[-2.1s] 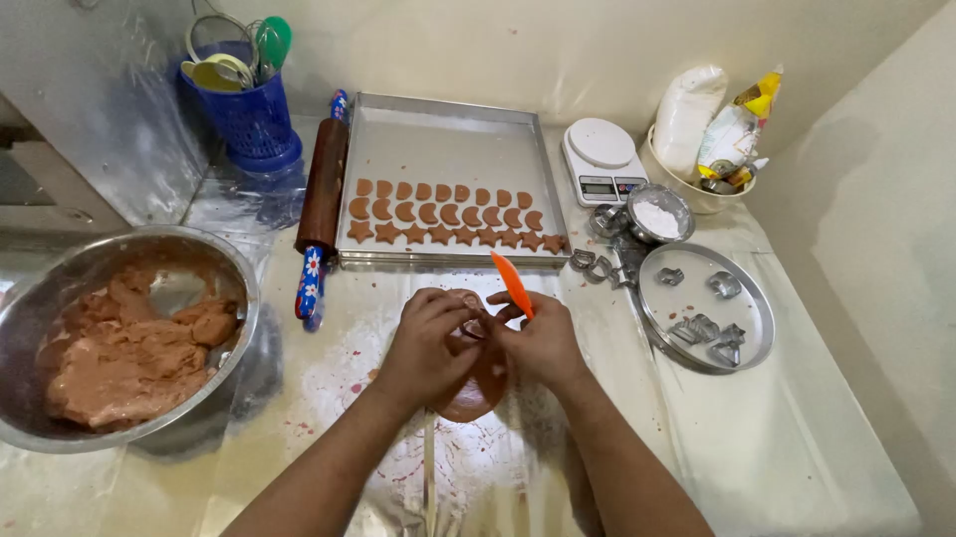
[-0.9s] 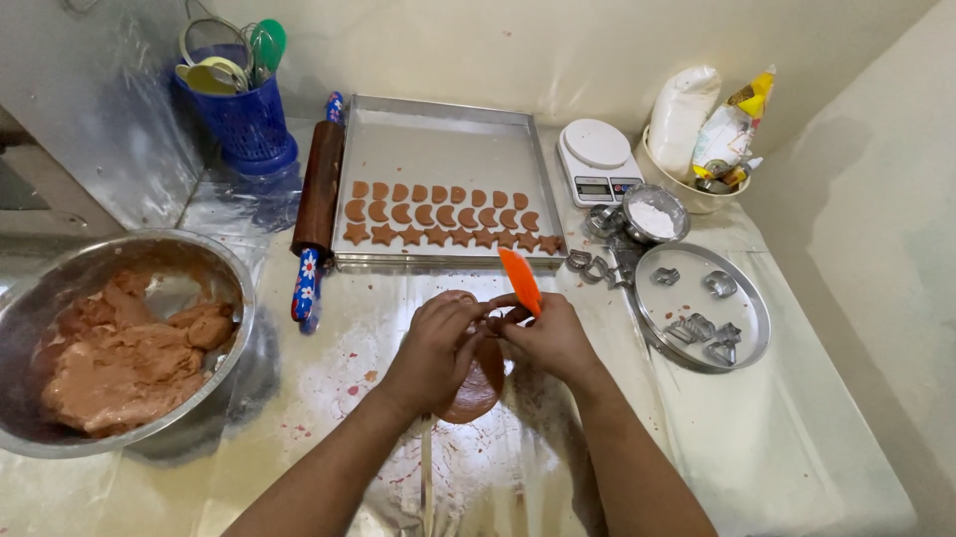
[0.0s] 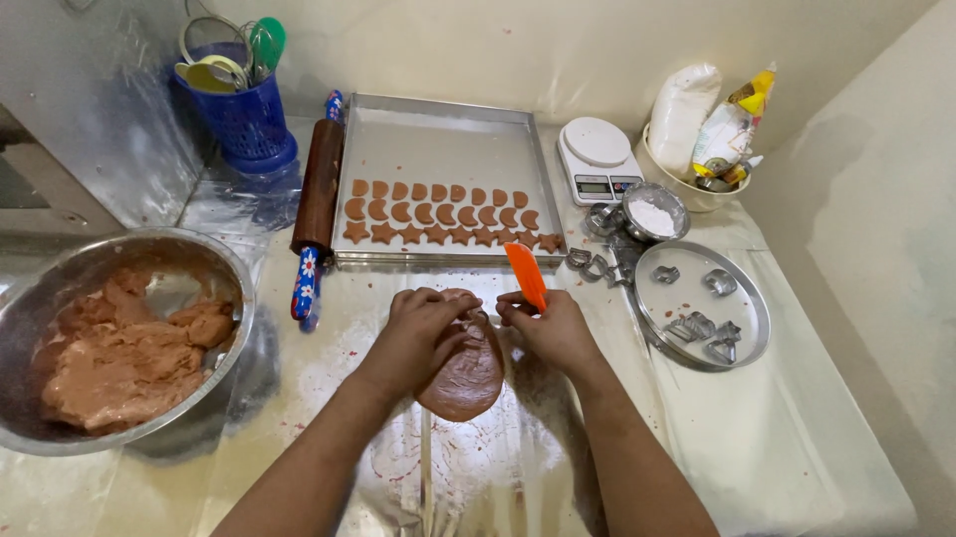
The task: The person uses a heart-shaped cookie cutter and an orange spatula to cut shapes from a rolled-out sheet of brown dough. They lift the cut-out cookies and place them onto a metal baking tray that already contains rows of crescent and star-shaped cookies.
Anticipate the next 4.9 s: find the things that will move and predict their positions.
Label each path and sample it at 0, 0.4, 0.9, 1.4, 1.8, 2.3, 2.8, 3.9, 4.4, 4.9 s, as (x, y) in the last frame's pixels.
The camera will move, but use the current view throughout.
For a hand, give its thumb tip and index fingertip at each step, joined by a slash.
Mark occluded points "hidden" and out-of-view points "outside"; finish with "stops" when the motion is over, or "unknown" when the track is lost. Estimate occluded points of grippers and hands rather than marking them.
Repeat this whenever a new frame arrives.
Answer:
orange spatula: (533, 288) (531, 289) (521, 293) (572, 262) (526, 291) (493, 326) (488, 327) (518, 288) stops
left hand: (465, 338)/(476, 301) (462, 336)/(476, 297) (462, 337)/(472, 296) (469, 345)/(477, 289) (468, 344)/(475, 288) (459, 354)/(473, 306) (461, 358)/(464, 340) (489, 343)/(471, 335) stops
right hand: (495, 313)/(499, 303) (501, 312)/(503, 303) (496, 318)/(497, 304) (591, 256)/(569, 257) (532, 294)/(536, 283) (499, 331)/(496, 315) (497, 334)/(496, 320) (520, 295)/(525, 280) (514, 299)/(516, 280) (521, 294)/(524, 278)

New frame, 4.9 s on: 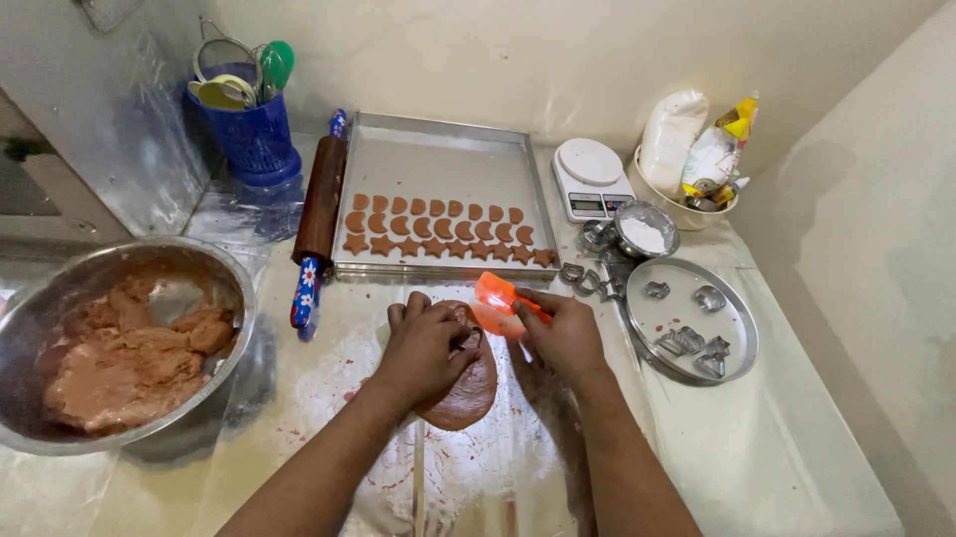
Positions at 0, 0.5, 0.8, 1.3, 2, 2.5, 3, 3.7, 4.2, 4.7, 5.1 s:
orange spatula: (511, 297) (511, 296) (530, 285) (525, 300) (505, 308) (503, 309) (497, 313) (513, 301) (510, 298) (512, 295) (505, 289)
heart-shaped metal cookie cutter: (466, 337) (464, 337) (455, 323) (455, 321) (446, 331) (446, 338) (442, 351) stops
left hand: (481, 353)/(465, 344) (470, 354)/(464, 337) (461, 333)/(457, 315) (465, 331)/(450, 316) (437, 326)/(434, 322) (448, 346)/(452, 325) (449, 378)/(451, 342) (440, 376)/(437, 341) stops
right hand: (515, 306)/(519, 290) (513, 304)/(517, 289) (502, 305)/(529, 269) (467, 318)/(475, 314) (451, 349)/(462, 314) (463, 344)/(463, 327) (456, 341)/(460, 333) (476, 320)/(478, 311) (474, 318)/(481, 304) (484, 310)/(494, 292) (526, 284)/(500, 282)

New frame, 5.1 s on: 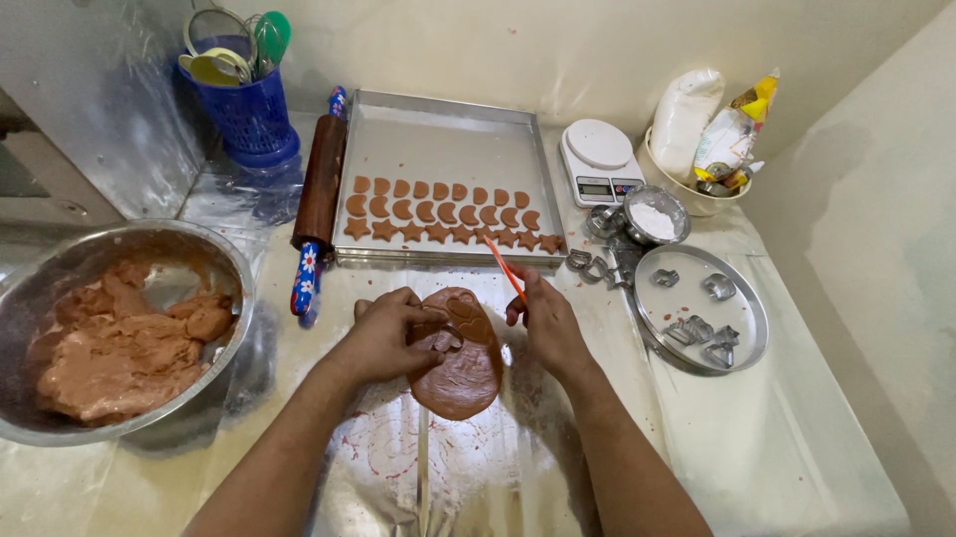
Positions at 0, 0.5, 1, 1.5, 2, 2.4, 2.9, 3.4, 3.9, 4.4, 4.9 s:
orange spatula: (511, 276) (487, 293) (469, 334) (464, 339) (490, 308) (515, 278) (510, 280) (512, 275) (528, 289) (520, 310) (512, 315)
heart-shaped metal cookie cutter: (447, 340) (446, 340) (446, 340) (445, 339) (445, 339) (448, 339) (446, 340) (447, 340) (459, 320) (468, 344) (477, 350)
left hand: (440, 363)/(446, 324) (443, 360)/(446, 301) (439, 338)/(437, 332) (439, 344)/(431, 343) (436, 338)/(442, 308) (446, 354)/(454, 335) (444, 356)/(452, 334) (445, 353)/(458, 326) (476, 333)/(468, 287) (476, 371)/(479, 331) (484, 376)/(476, 350)
right hand: (533, 271)/(506, 269) (487, 300)/(490, 283) (472, 339)/(469, 322) (470, 349)/(468, 335) (494, 327)/(496, 309) (514, 287)/(521, 271) (510, 291)/(516, 275) (512, 288)/(519, 271) (476, 317)/(494, 269) (485, 345)/(485, 333) (488, 343)/(489, 331)

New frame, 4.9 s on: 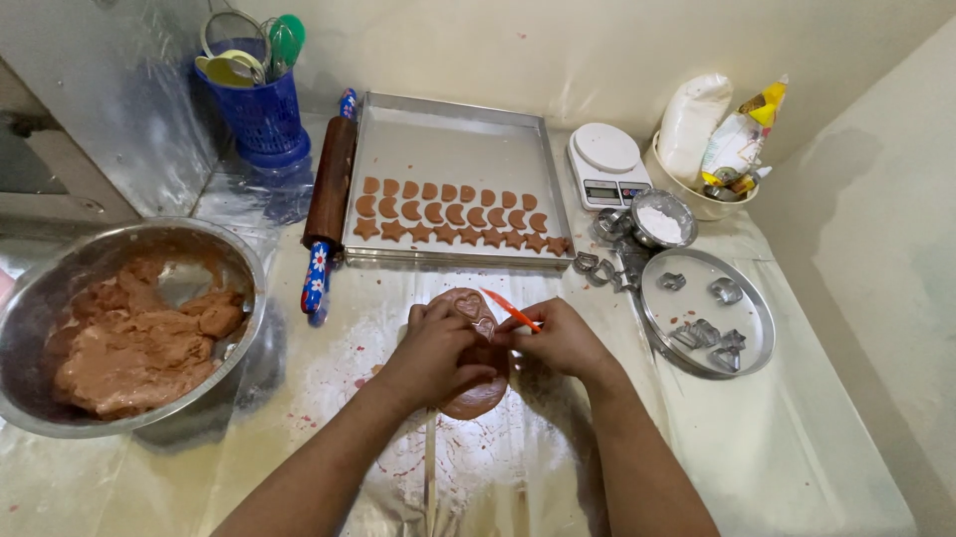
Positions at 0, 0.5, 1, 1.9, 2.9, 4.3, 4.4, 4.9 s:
orange spatula: (520, 316) (546, 292) (543, 288) (541, 278) (509, 354) (534, 289) stops
left hand: (491, 376)/(483, 351) (491, 373)/(498, 325) (489, 367)/(498, 317) (484, 363)/(495, 299) (482, 372)/(484, 355) stops
right hand: (495, 344)/(496, 332) (517, 303)/(528, 291) (513, 297)/(525, 282) (549, 278)/(544, 273) (513, 362)/(508, 342) (538, 303)/(539, 283) stops

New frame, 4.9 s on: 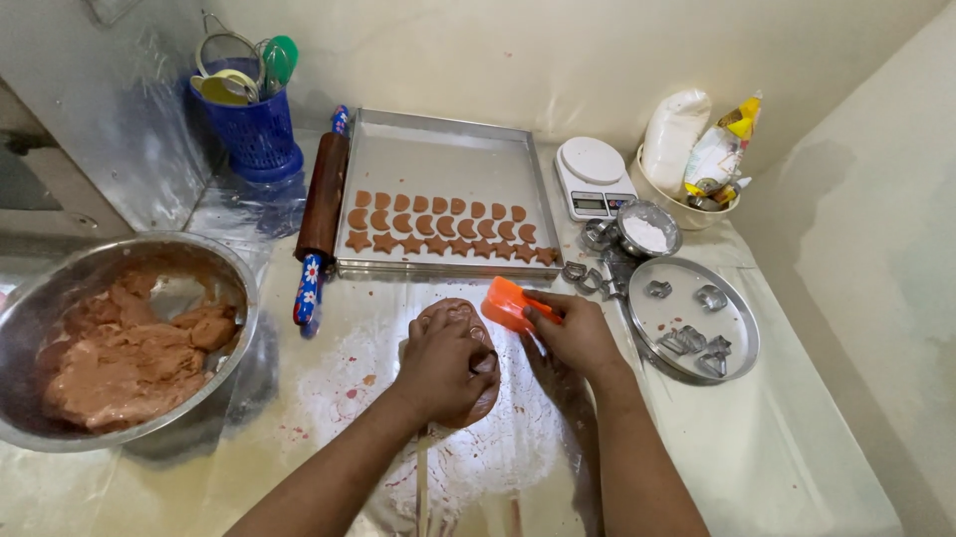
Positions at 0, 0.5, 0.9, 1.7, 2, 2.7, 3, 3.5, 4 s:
orange spatula: (520, 300) (520, 298) (521, 296) (535, 281) (528, 303) (517, 313) (525, 310) stops
heart-shaped metal cookie cutter: (482, 362) (483, 362) (483, 362) (478, 347) (460, 330) (449, 338) (451, 341) (453, 343) (462, 337)
left hand: (495, 381)/(481, 366) (496, 379)/(482, 362) (497, 380)/(482, 364) (492, 360)/(484, 328) (465, 346)/(467, 297) (449, 347)/(464, 311) (471, 369)/(466, 317) (459, 359)/(476, 320) (479, 358)/(476, 319)
right hand: (521, 312)/(526, 294) (522, 311)/(526, 291) (523, 310)/(527, 290) (519, 297)/(534, 274) (477, 320)/(479, 302) (463, 348)/(463, 318) (463, 334)/(470, 322) (463, 339)/(471, 318) (486, 322)/(488, 311)

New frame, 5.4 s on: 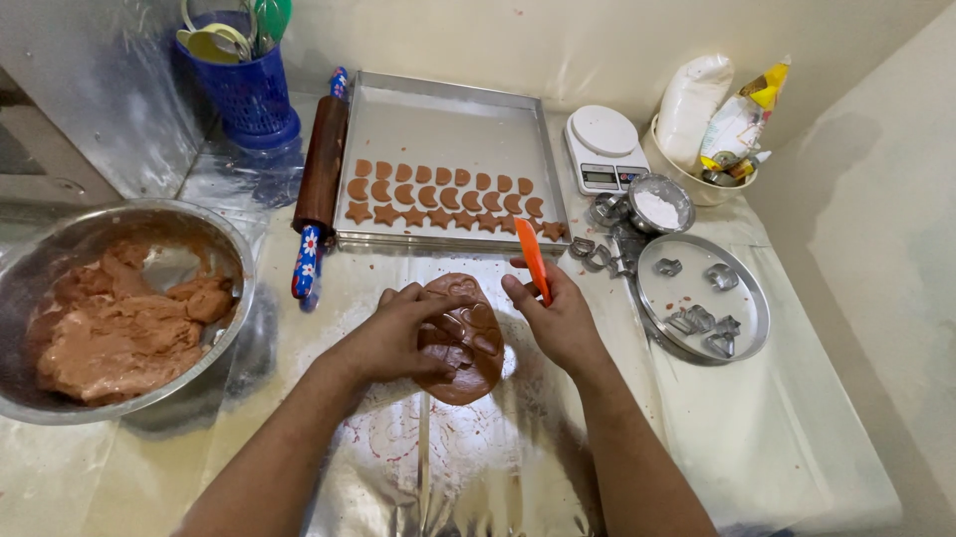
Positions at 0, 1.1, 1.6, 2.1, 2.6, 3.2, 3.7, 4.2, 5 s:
orange spatula: (536, 268) (545, 274) (535, 283) (513, 302) (477, 348) (476, 348) (545, 286) (522, 296) (518, 297)
left hand: (448, 377)/(467, 300) (446, 369)/(460, 289) (445, 376)/(461, 295) (449, 377)/(466, 292) (455, 357)/(451, 346) (451, 357)/(446, 345) (457, 369)/(456, 355) (459, 369)/(441, 362) (455, 371)/(442, 360)
right hand: (507, 277)/(514, 265) (548, 285)/(551, 258) (534, 293)/(533, 272) (510, 310)/(510, 286) (481, 355)/(475, 342) (483, 357)/(475, 343) (544, 298)/(549, 281) (529, 307)/(528, 286) (523, 310)/(524, 287)

